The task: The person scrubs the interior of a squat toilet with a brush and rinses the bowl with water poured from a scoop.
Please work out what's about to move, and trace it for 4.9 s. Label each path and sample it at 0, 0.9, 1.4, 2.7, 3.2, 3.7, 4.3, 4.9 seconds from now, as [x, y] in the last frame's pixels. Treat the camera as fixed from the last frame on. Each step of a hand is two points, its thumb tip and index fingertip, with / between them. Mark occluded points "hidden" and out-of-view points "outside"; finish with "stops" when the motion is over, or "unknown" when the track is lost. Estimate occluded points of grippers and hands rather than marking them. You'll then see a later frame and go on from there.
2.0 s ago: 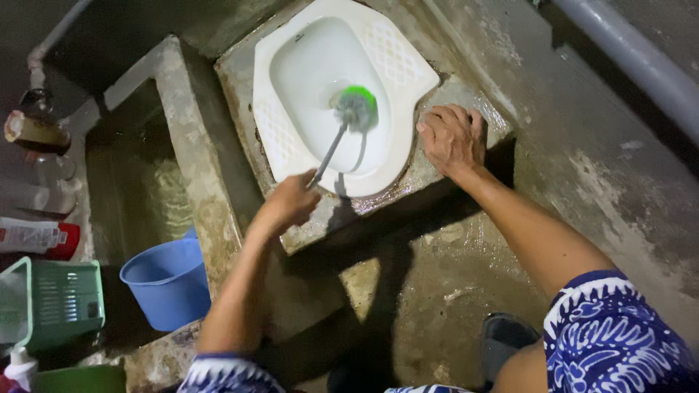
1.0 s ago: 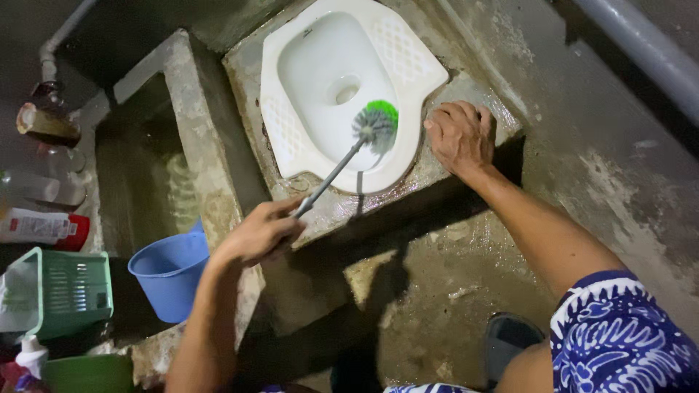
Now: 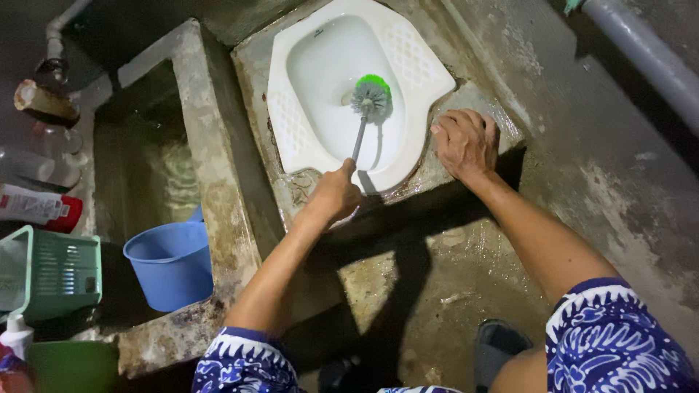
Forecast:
toilet brush with green and grey bristles: [364, 121] [358, 154] [359, 148] [365, 151] [367, 149] [367, 119] [354, 121] [350, 124]
left hand: [347, 189]/[348, 164] [315, 223]/[323, 200] [329, 218]/[332, 202] [308, 230]/[321, 202] [306, 232]/[316, 203] [360, 174]/[359, 168] [343, 172]/[342, 164] [343, 173]/[338, 162]

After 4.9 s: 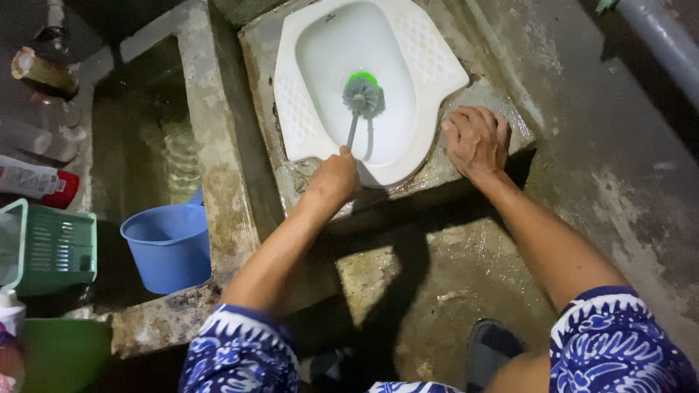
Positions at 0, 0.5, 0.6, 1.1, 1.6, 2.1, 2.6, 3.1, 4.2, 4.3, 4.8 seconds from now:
toilet brush with green and grey bristles: [356, 118] [356, 124] [355, 114] [352, 121] [355, 138] [363, 153] [353, 127] [350, 115] [355, 119] [352, 117] [269, 107]
left hand: [346, 166]/[341, 155] [340, 175]/[335, 163] [346, 164]/[340, 158] [333, 173]/[334, 158] [324, 189]/[329, 173] [323, 210]/[330, 191] [331, 181]/[331, 167] [338, 162]/[335, 154] [338, 174]/[339, 161] [346, 175]/[343, 161] [301, 169]/[297, 153]
right hand: [447, 123]/[452, 117] [448, 122]/[452, 115] [449, 122]/[454, 115] [449, 125]/[453, 118] [447, 124]/[451, 115] [449, 125]/[453, 116] [451, 124]/[454, 117] [454, 120]/[458, 112] [454, 120]/[458, 111] [455, 119]/[458, 112] [410, 114]/[411, 102]

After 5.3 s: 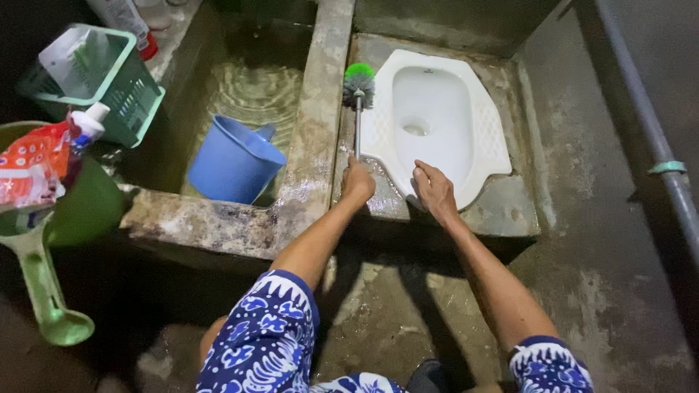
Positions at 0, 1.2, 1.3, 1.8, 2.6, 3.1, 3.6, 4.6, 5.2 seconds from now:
toilet brush with green and grey bristles: [358, 112] [369, 125] stops
blue plastic water scoop: [235, 160] [242, 159] [240, 152] [263, 143] [270, 131] [267, 92] [395, 81] [447, 111] [445, 81]
left hand: [365, 176]/[354, 157] [261, 180]/[256, 165] [260, 184]/[252, 170] [248, 191]/[241, 183] [237, 177]/[229, 161] [239, 162]/[238, 157] [348, 145]/[343, 132] [350, 154]/[357, 138] [347, 157]/[353, 141]
right hand: [419, 171]/[418, 162] [293, 145]/[293, 131] [291, 141]/[291, 122] [295, 136]/[309, 97] [307, 141]/[307, 134] [292, 118]/[299, 130] [404, 108]/[399, 120] [448, 139]/[448, 146] [434, 107]/[436, 112]

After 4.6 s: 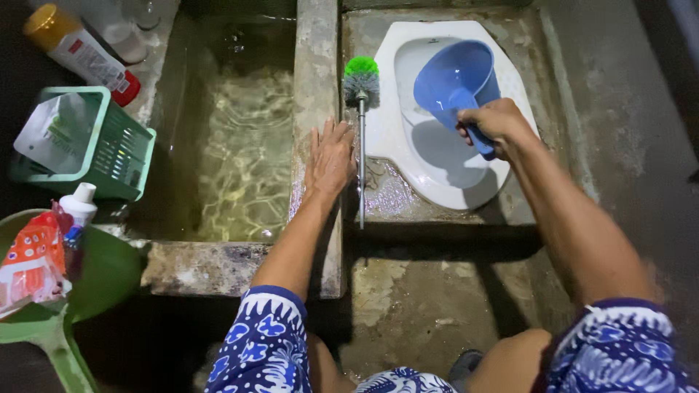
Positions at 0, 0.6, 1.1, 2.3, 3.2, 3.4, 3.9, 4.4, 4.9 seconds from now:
blue plastic water scoop: [457, 85] [451, 47] [457, 95] [469, 24] [497, 30] [500, 42] [531, 115] [559, 182] [505, 161]
left hand: [350, 152]/[355, 133] [347, 155]/[352, 137] [349, 154]/[353, 131] [337, 154]/[345, 137] [335, 149]/[342, 135] [333, 159]/[342, 136] [337, 160]/[345, 140] [341, 156]/[351, 143] [349, 150]/[355, 142]
right hand: [462, 117]/[463, 125] [441, 79]/[443, 84] [468, 104]/[464, 111] [493, 42]/[478, 38] [520, 51]/[506, 48] [521, 69]/[504, 65] [553, 135]/[544, 140] [563, 217]/[588, 203] [529, 206]/[546, 191]

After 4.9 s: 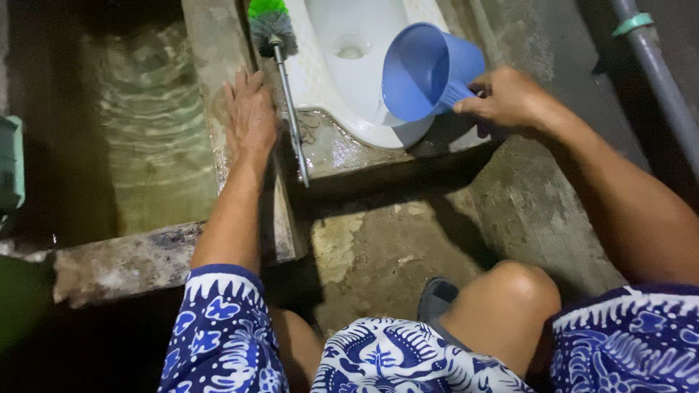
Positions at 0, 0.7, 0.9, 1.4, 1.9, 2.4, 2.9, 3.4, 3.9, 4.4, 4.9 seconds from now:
blue plastic water scoop: [430, 72] [380, 57] [410, 46] [412, 17] outside [63, 64] [121, 122] [84, 39] [386, 30] outside outside
left hand: [267, 98]/[272, 88] [263, 114]/[269, 95] [263, 95]/[267, 86] [269, 110]/[271, 90] [200, 99]/[185, 82] [101, 187]/[75, 174] [93, 187]/[64, 171] [119, 176]/[99, 160] [260, 102]/[248, 79] [257, 107]/[245, 88] [254, 103]/[245, 82]
right hand: [461, 112]/[473, 94] [415, 93]/[424, 82] [435, 90]/[443, 83] [427, 75]/[434, 62] [372, 71]/[375, 46] [167, 108]/[133, 86] [168, 145]/[173, 134] [165, 57]/[177, 75] [413, 71]/[419, 73] outside outside

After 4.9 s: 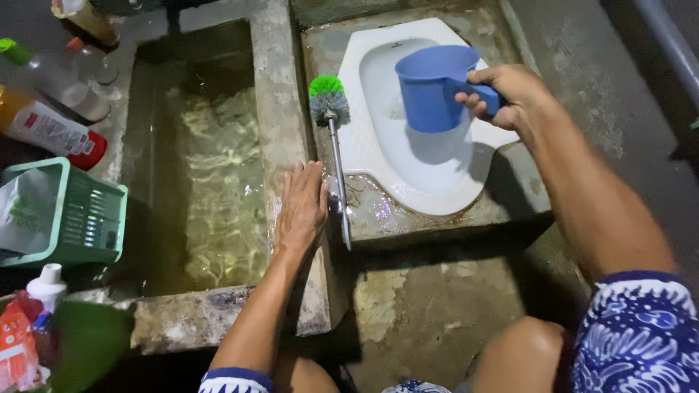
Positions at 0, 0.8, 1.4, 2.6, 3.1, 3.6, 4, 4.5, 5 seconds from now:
blue plastic water scoop: [438, 87] [409, 24] [487, 106] [474, 166] [454, 163] [426, 170] [435, 156] [389, 138] [426, 122]
left hand: [324, 184]/[318, 164] [318, 183]/[314, 162] [315, 189]/[312, 167] [310, 200]/[313, 172] [366, 170]/[370, 167] [361, 173]/[368, 175] [346, 147]/[373, 174] [351, 149]/[334, 118] [387, 147]/[388, 92]
right hand: [472, 75]/[470, 82] [446, 41]/[433, 41] [509, 132]/[517, 131] [517, 214]/[526, 191] [501, 219]/[509, 184] [468, 238]/[470, 200] [483, 215]/[482, 186] [451, 165]/[432, 169] [414, 152]/[409, 150]

